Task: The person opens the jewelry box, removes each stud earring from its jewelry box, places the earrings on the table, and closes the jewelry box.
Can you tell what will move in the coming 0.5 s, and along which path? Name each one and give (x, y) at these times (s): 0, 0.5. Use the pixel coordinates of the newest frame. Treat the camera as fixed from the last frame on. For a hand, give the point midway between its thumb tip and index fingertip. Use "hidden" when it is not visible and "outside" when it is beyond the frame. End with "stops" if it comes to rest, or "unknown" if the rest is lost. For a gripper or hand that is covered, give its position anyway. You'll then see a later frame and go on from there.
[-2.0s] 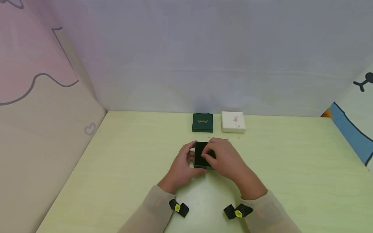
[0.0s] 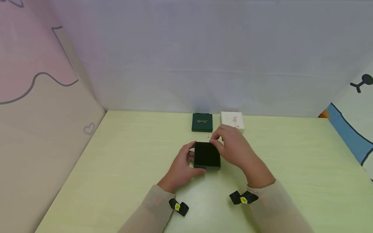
small silver stud earring: (210, 140) (207, 133)
right hand: (210, 143) (208, 134)

